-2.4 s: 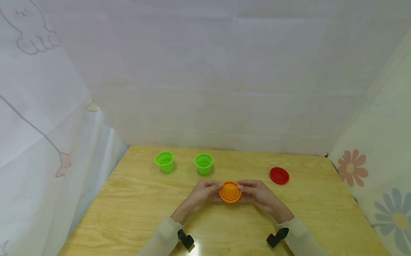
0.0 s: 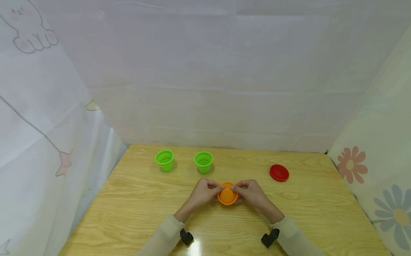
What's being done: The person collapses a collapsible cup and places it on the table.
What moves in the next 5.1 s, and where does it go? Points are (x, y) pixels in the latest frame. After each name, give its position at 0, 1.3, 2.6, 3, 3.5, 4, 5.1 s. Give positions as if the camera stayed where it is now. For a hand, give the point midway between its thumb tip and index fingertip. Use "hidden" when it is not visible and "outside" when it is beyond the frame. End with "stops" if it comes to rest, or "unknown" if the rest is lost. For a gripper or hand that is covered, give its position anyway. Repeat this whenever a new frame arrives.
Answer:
orange collapsible cup: (228, 194) (226, 194) (229, 190) (231, 189) (232, 185) (233, 184) (232, 188)
right hand: (226, 189) (225, 189) (227, 188) (228, 187) (232, 184) (232, 185) (236, 188)

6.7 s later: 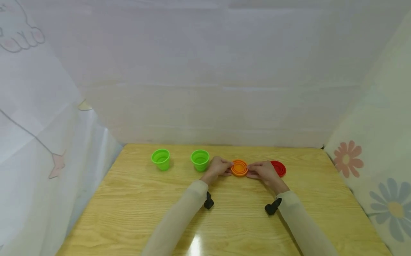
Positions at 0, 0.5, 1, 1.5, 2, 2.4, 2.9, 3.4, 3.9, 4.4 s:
green collapsible cup: (200, 160) (200, 160) (200, 160) (200, 160) (200, 160) (200, 160) (200, 160) (200, 161) (205, 163) (217, 172)
left hand: (228, 165) (228, 165) (221, 176) (205, 184) (189, 175) (188, 164) (190, 160) (192, 161) (197, 164) (208, 173)
right hand: (242, 166) (243, 167) (245, 164) (231, 159) (210, 160) (203, 159) (197, 160) (198, 160) (203, 162) (214, 170)

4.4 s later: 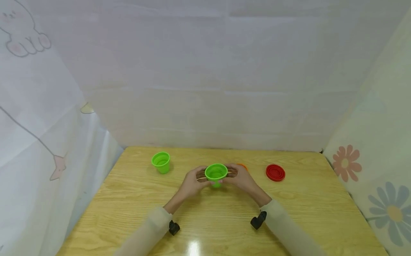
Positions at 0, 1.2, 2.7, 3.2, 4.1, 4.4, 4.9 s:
green collapsible cup: (216, 175) (227, 189) (228, 189) (229, 193) stops
left hand: (207, 176) (220, 187) (217, 184) (217, 189) stops
right hand: (214, 173) (227, 185) (231, 186) stops

